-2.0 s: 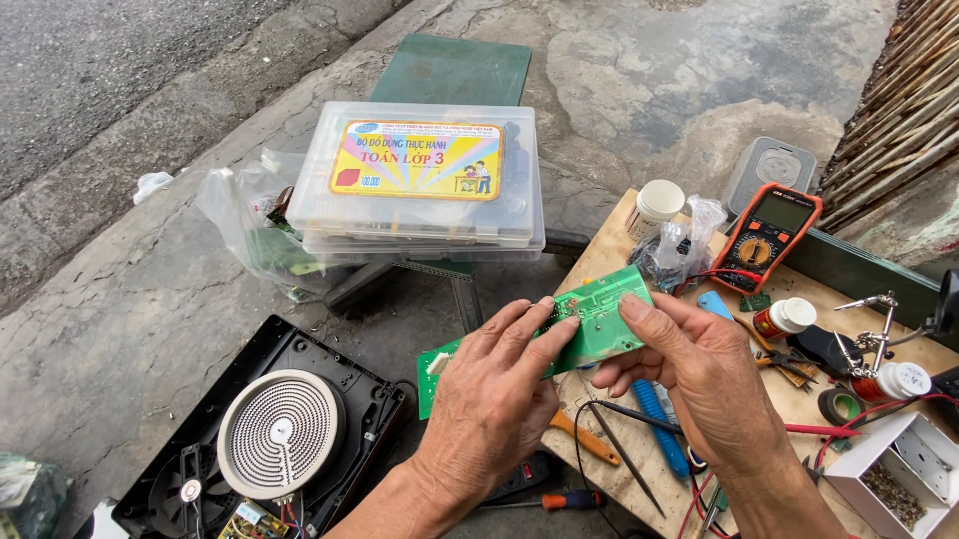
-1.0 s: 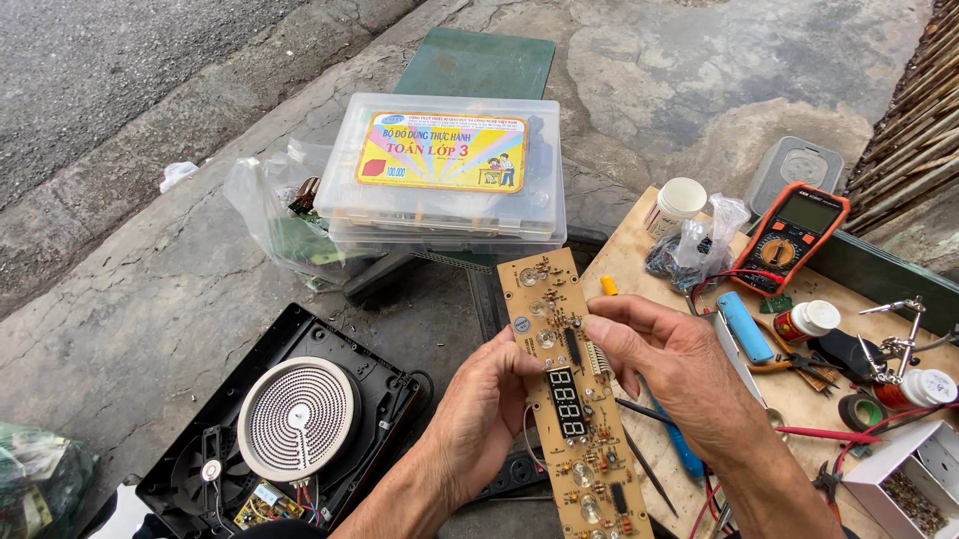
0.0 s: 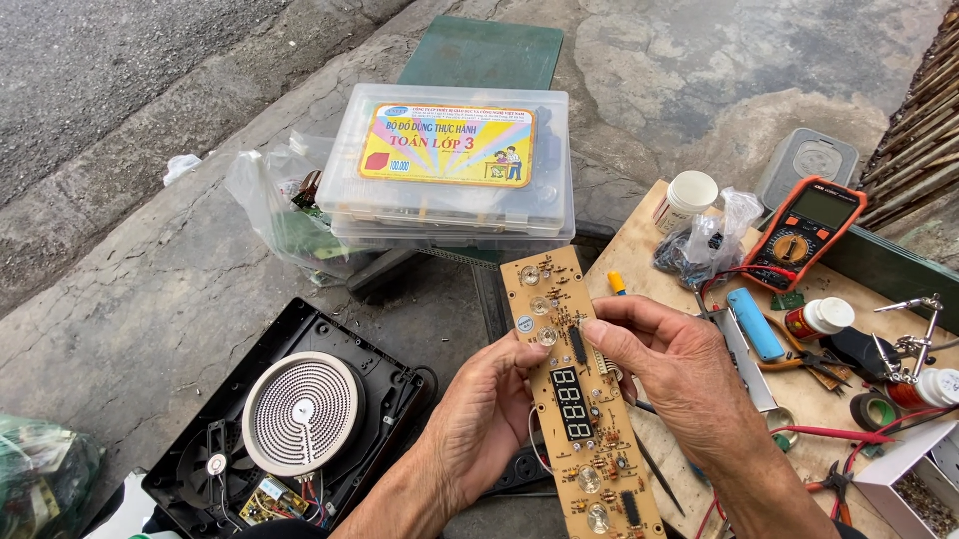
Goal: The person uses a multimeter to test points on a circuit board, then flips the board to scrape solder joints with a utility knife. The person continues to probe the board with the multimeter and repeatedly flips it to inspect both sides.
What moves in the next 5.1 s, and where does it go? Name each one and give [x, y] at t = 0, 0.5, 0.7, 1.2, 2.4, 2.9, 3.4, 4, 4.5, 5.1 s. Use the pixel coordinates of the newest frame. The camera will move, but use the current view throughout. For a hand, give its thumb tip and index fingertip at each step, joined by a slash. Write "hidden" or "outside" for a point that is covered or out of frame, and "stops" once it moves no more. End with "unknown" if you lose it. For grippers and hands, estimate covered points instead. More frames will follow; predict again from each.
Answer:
long circuit board with digit display: [578, 398] [576, 391] [576, 390] [580, 362] [656, 325] [667, 330] [669, 329] [666, 327] [660, 324] [582, 358]
left hand: [546, 352]/[565, 326] [547, 340]/[563, 326] [548, 337]/[557, 324] [582, 369]/[592, 304] [698, 398]/[662, 317] [705, 396]/[676, 319] [703, 392]/[673, 323] [702, 385]/[673, 318] [680, 383]/[664, 306] [560, 340]/[580, 311]
right hand: [587, 331]/[576, 317] [582, 325]/[571, 314] [574, 336]/[570, 312] [592, 321]/[581, 285] [676, 324]/[641, 276] [682, 334]/[642, 287] [683, 330]/[642, 284] [682, 330]/[644, 281] [676, 321]/[639, 280] [603, 305]/[591, 276]

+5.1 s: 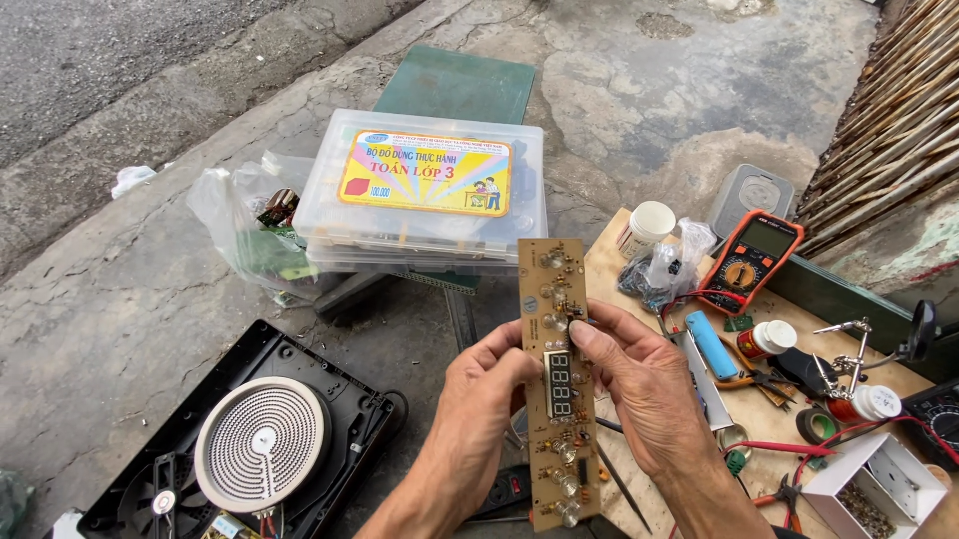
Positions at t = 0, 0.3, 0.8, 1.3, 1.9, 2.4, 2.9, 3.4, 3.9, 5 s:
long circuit board with digit display: [559, 383] [563, 393] [560, 391] [567, 420] [524, 436] [573, 440] [557, 442] [540, 439] [564, 431] [534, 436]
red multimeter probe: [787, 446] [787, 446] [787, 446] [787, 446] [787, 446] [787, 446] [787, 446] [802, 444] outside outside
black multimeter probe: [615, 425] [615, 425] [615, 425] [615, 425] [615, 425] [615, 425] [615, 425] [615, 425] hidden [735, 509]
left hand: [539, 367]/[557, 338] [530, 368]/[550, 335] [534, 355]/[550, 338] [512, 356]/[523, 350] [480, 418]/[473, 416] [532, 429]/[529, 419] [510, 435]/[507, 428] [495, 434]/[493, 424] [520, 427]/[519, 420] [488, 440]/[489, 424]
right hand: [578, 331]/[565, 303] [568, 334]/[552, 306] [562, 333]/[546, 308] [565, 363]/[534, 345] outside outside [729, 466]/[728, 478] [755, 445]/[760, 453] outside outside/[727, 508]

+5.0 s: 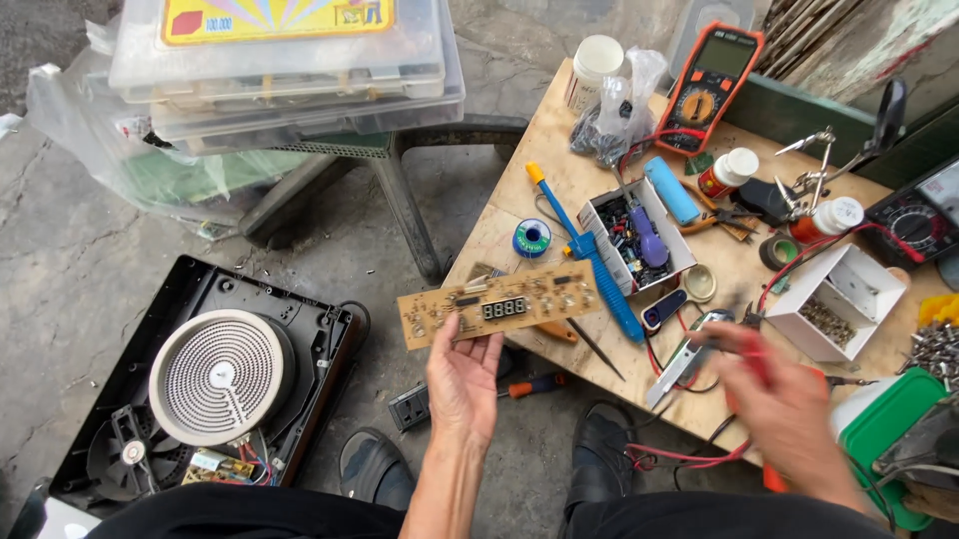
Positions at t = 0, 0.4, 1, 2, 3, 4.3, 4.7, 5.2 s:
long circuit board with digit display: [498, 304] [557, 307] [551, 320] [543, 305] stops
red multimeter probe: [754, 359] [832, 435] [565, 421] [568, 346] [561, 322] stops
black multimeter probe: [707, 341] [636, 363] [545, 390] [485, 396] [471, 360] [471, 359] [473, 358] [461, 358]
left hand: [453, 319]/[454, 306] [501, 318]/[510, 300] [528, 341]/[524, 342] [495, 369]/[490, 346] [493, 333]/[501, 328] [492, 333]/[500, 326] [494, 333]/[501, 326] [482, 333]/[488, 330]
right hand: [716, 361]/[697, 333] [729, 412]/[741, 367] [548, 430]/[552, 390] [575, 355]/[558, 323] [542, 325]/[540, 317] [537, 326]/[532, 322] stops

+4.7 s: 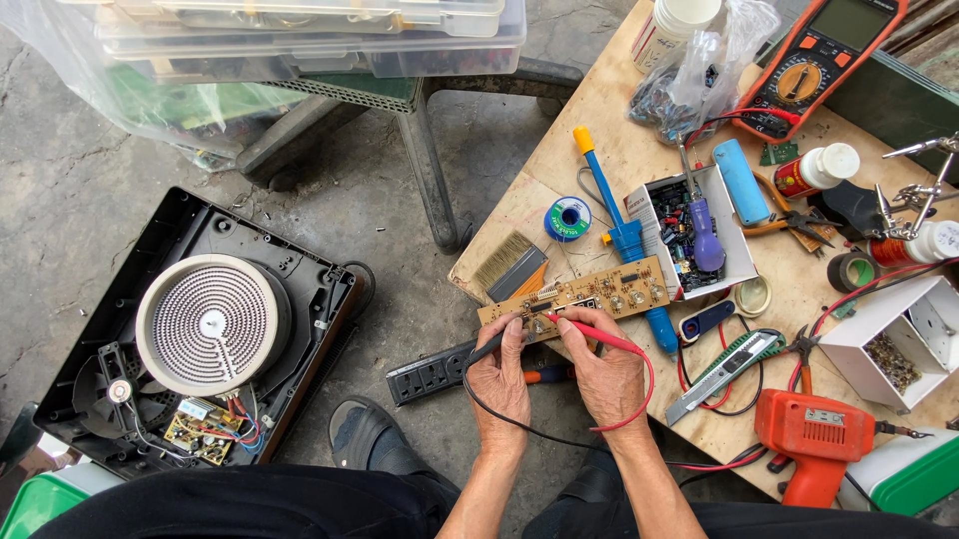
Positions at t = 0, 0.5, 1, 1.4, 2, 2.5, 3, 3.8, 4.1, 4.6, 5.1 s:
left hand: [514, 327]/[522, 316] [499, 319]/[506, 315] [501, 317]/[499, 311] [504, 315]/[503, 311] [501, 325]/[511, 314] [501, 325]/[512, 319] [503, 325]/[515, 320] [502, 324]/[514, 320] [510, 318]/[523, 314] [494, 321]/[494, 315] [498, 317]/[497, 313]

